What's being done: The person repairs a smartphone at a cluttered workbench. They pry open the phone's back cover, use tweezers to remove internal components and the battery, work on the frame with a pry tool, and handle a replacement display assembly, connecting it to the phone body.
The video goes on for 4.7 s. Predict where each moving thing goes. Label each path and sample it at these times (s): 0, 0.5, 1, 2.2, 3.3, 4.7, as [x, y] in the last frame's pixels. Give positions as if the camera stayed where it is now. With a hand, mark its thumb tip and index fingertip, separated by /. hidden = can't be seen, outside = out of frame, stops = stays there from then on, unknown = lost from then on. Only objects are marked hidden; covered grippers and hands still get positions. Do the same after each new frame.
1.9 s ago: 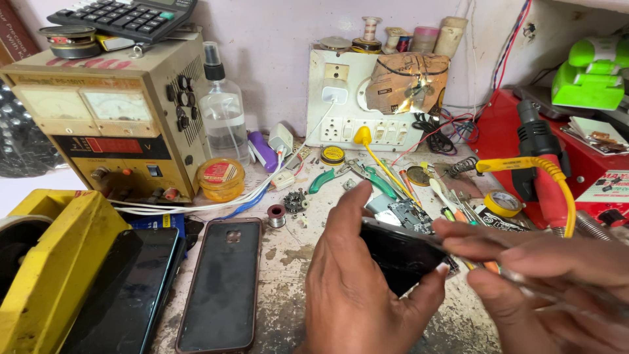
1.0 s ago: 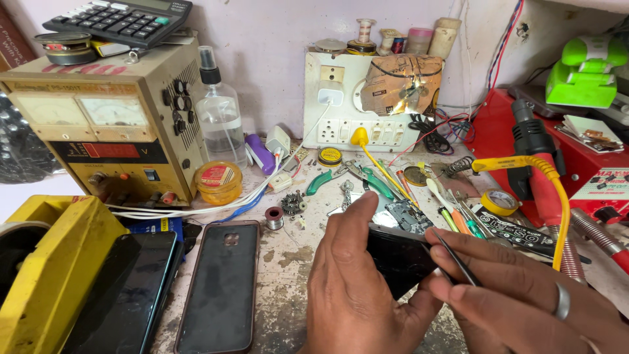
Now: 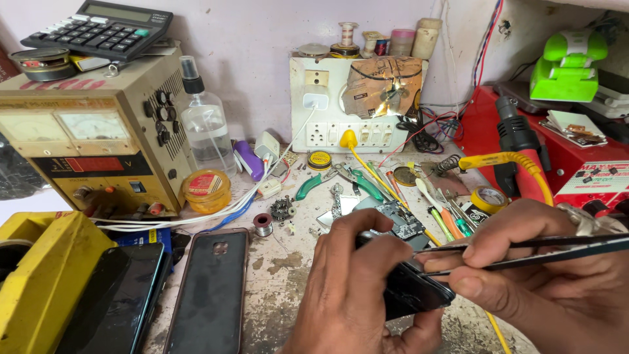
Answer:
black smartphone with cracked screen: [405, 283] [413, 285] [406, 282] [372, 262] [333, 248] [313, 262]
black metal tweezers: [536, 252] [548, 230] [547, 232] [525, 218] [475, 230] [433, 212]
left hand: [431, 303]/[400, 240] [437, 312]/[421, 261] [428, 309]/[426, 253] [404, 272]/[362, 218] [375, 227]/[329, 219] [331, 202]/[314, 201]
right hand: [473, 282]/[483, 266] [471, 275]/[480, 253] [452, 262]/[485, 188] [436, 248]/[467, 212] [391, 255]/[415, 238] [365, 239]/[379, 230]

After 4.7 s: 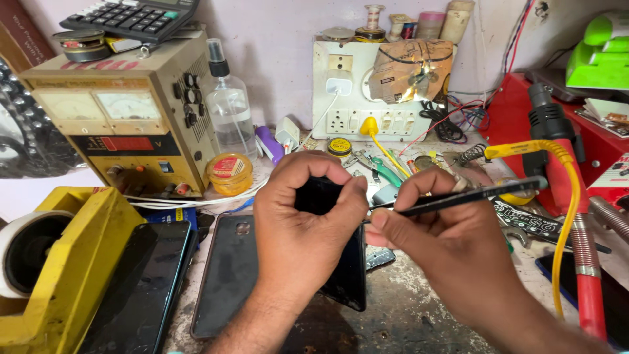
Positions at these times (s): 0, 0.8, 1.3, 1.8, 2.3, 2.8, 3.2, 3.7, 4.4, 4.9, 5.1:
black smartphone with cracked screen: [339, 241] [339, 241] [337, 241] [327, 237] [331, 241] [335, 243] [334, 243] [331, 243] [333, 240] [327, 239] [327, 239]
black metal tweezers: [460, 198] [459, 207] [462, 222] [426, 253] [455, 239] [460, 242] [457, 245] [454, 252] [449, 236] [449, 280] [443, 261]
left hand: [358, 184]/[341, 181] [362, 181]/[334, 179] [360, 180]/[335, 181] [338, 168]/[317, 171] [353, 176]/[331, 178] [359, 179]/[334, 181] [357, 177]/[332, 181] [353, 176]/[331, 182] [349, 177]/[334, 178] [339, 172]/[324, 176] [339, 172]/[324, 176]
right hand: [388, 223]/[403, 214] [377, 223]/[390, 208] [385, 228]/[400, 216] [377, 238]/[386, 225] [378, 232]/[374, 230] [387, 236]/[381, 237] [383, 243]/[377, 246] [382, 247]/[377, 252] [390, 234]/[383, 244] [369, 257]/[366, 252] [372, 262]/[371, 268]

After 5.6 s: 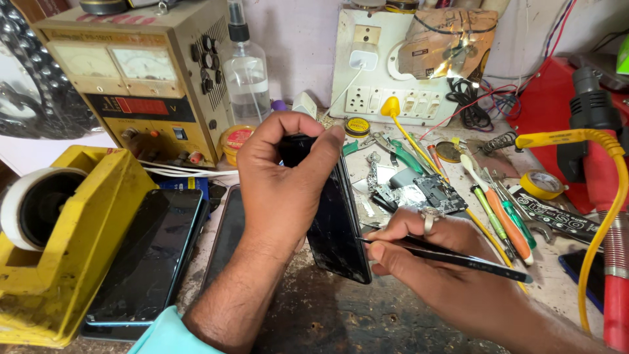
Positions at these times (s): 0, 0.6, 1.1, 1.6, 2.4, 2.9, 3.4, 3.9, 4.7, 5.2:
black smartphone with cracked screen: [331, 211] [328, 210] [319, 207] [313, 204] [316, 208] [309, 209] [328, 221] [329, 226] [330, 231] [331, 231]
black metal tweezers: [448, 257] [448, 279] [445, 277] [441, 272] [450, 250] [442, 275] [470, 248] [475, 246] [475, 239] [466, 232]
left hand: [338, 133]/[322, 141] [329, 131]/[316, 136] [310, 125]/[299, 130] [288, 122]/[280, 130] [270, 134]/[265, 142] [274, 148]/[255, 144] [337, 210]/[296, 159] [349, 300]/[376, 222] [349, 261]/[366, 235] [349, 259]/[365, 239]
right hand: [380, 255]/[378, 264] [385, 278]/[392, 281] [380, 279]/[384, 284] [378, 264]/[374, 270] [390, 253]/[392, 261] [378, 274]/[384, 275] [403, 255]/[403, 257] [411, 251]/[407, 251] [415, 256]/[407, 252] [408, 253]/[402, 255]

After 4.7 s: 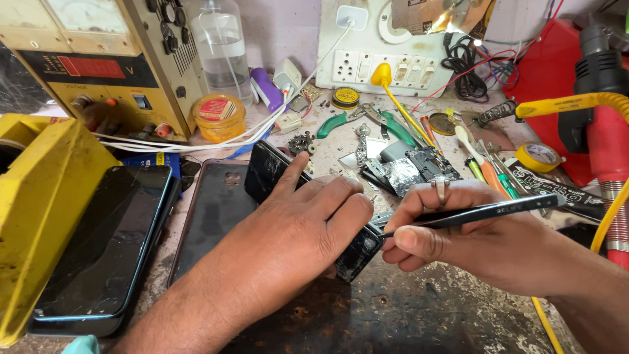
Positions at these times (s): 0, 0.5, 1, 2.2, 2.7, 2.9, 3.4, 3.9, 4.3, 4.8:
black smartphone with cracked screen: [314, 208] [316, 209] [342, 207] [302, 171] [287, 164] [278, 155] [358, 186] [349, 193] stops
black metal tweezers: [474, 214] [465, 207] [515, 213] [416, 295] [406, 294] [412, 301] [550, 215] [469, 43] outside outside
left hand: [336, 241]/[355, 212] [336, 239]/[354, 216] [319, 169]/[242, 120] [274, 134]/[231, 72] [259, 128]/[210, 75] [265, 128]/[198, 57] [377, 245]/[311, 84] [362, 249]/[294, 79] [367, 242]/[289, 64] [368, 244]/[298, 71]
right hand: [408, 234]/[399, 230] [401, 231]/[394, 233] [417, 210]/[419, 213] [367, 262]/[378, 267] [366, 270]/[371, 255] [361, 274]/[368, 258] [466, 200]/[460, 175] [412, 123]/[408, 123] [368, 115]/[378, 102] [366, 104]/[360, 88]

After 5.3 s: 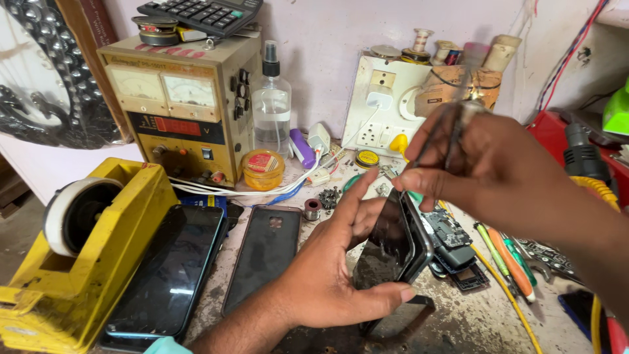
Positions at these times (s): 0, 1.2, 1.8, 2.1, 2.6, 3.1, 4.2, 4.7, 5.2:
black smartphone with cracked screen: [393, 252] [393, 250] [396, 252] [396, 252] [402, 258] [367, 231] [389, 241] [387, 241] [375, 245]
black metal tweezers: [444, 123] [451, 124] [447, 110] [472, 124] [425, 119] [490, 176] [492, 239] [494, 234] [493, 295]
left hand: [405, 297]/[378, 173] [405, 295]/[390, 188] [410, 300]/[390, 192] [406, 299]/[389, 193] [407, 308]/[400, 200] [343, 232]/[365, 159] [384, 208]/[401, 186] [417, 206]/[404, 190] [408, 216]/[397, 206]
right hand: [395, 179]/[396, 157] [397, 174]/[403, 156] [405, 177]/[404, 161] [417, 182]/[421, 164] [410, 185]/[408, 179] [436, 190]/[439, 188] [422, 217]/[434, 215] [426, 219]/[428, 220] [414, 259]/[421, 238]

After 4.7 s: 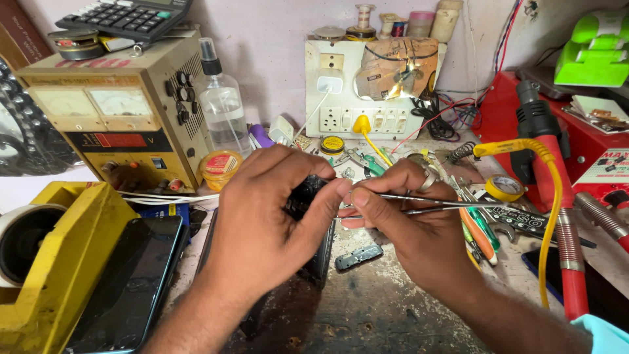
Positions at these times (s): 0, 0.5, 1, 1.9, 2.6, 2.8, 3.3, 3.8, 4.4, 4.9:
black smartphone with cracked screen: [313, 226] [301, 232] [292, 232] [293, 233] stops
black metal tweezers: [428, 204] [419, 264] [390, 279] [385, 283] [375, 301] [401, 285] [366, 310] [382, 295] [351, 325] [352, 329]
left hand: [338, 187]/[325, 174] [330, 199]/[320, 190] [325, 201]/[315, 194] [324, 202]/[317, 194] [333, 207]/[317, 196] [330, 209]/[316, 197] [328, 207]/[314, 196] [324, 209]/[311, 194] [318, 210]/[317, 193] [311, 212]/[320, 191]
right hand: [363, 198]/[367, 199] [348, 239]/[350, 218] [336, 259]/[337, 233] [333, 246]/[335, 225] [342, 258]/[343, 249] [338, 267]/[338, 248] [327, 267]/[328, 255] [328, 278]/[331, 260] [313, 310]/[314, 297] [316, 317]/[320, 309]

